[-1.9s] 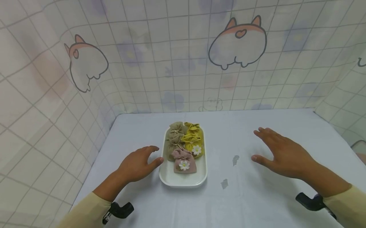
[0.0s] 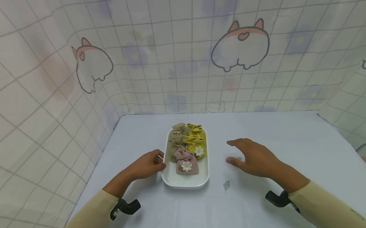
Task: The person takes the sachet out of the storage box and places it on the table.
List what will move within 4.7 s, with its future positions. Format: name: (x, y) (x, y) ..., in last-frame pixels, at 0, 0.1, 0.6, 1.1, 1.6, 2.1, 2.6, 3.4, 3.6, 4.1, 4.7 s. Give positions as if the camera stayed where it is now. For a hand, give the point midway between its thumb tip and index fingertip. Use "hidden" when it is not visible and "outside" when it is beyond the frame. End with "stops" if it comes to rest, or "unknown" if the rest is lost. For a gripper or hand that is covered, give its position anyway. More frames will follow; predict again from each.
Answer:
pink sachet with daisy: (186, 163) (186, 163) (186, 163) (186, 163) (186, 163) (186, 163) (186, 163) (187, 164) (187, 164) (192, 162) (195, 153)
right hand: (224, 150) (223, 150) (216, 150) (210, 152) (205, 153) (200, 154) (194, 155) (190, 157) (190, 156) (192, 152) (198, 144)

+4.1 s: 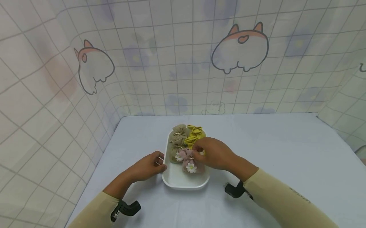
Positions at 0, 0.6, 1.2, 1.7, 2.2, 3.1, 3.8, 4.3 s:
pink sachet with daisy: (192, 163) (195, 154) (208, 148) (220, 145) (234, 143) (251, 140) (259, 141) (262, 146)
right hand: (192, 153) (199, 145) (208, 137) (222, 135) (236, 133) (254, 130) (262, 130) (259, 132)

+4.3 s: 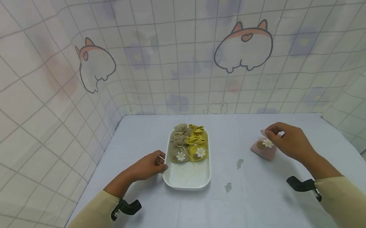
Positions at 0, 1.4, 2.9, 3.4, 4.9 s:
yellow sachet with daisy: (198, 149) (198, 149) (198, 149) (198, 149) (199, 139)
right hand: (262, 132) (226, 135) (206, 139) (202, 140) (205, 129)

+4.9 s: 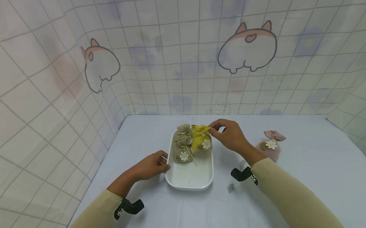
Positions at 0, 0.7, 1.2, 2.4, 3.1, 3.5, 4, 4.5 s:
yellow sachet with daisy: (202, 139) (222, 134) (235, 132) (248, 136) stops
right hand: (208, 129) (226, 123) (237, 122) (250, 122) (235, 126) (226, 129) (213, 133) (205, 136)

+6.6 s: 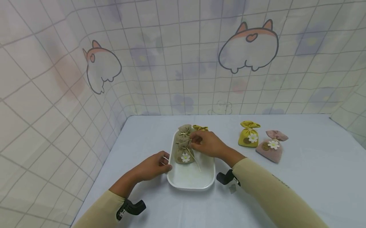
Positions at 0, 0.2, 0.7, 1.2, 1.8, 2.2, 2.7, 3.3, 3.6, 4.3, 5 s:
beige sachet with daisy: (185, 153) (185, 153) (185, 154) (190, 151) (195, 144) (202, 140) (213, 134) (229, 136) (234, 139) (240, 148) (238, 151)
right hand: (189, 141) (189, 142) (189, 143) (190, 140) (196, 132) (203, 127) (216, 122) (230, 125) (236, 128) (243, 129) (229, 126)

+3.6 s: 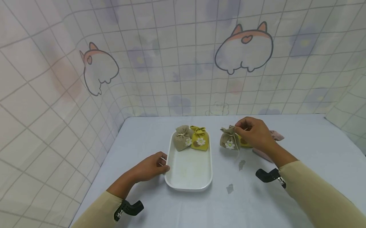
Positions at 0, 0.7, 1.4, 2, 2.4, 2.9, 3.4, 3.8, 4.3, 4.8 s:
beige sachet with daisy: (230, 139) (237, 147) (234, 150) stops
right hand: (233, 128) (239, 129) (226, 126) (214, 126) (208, 126) (204, 128) (203, 130) (202, 130) (202, 129) (203, 127)

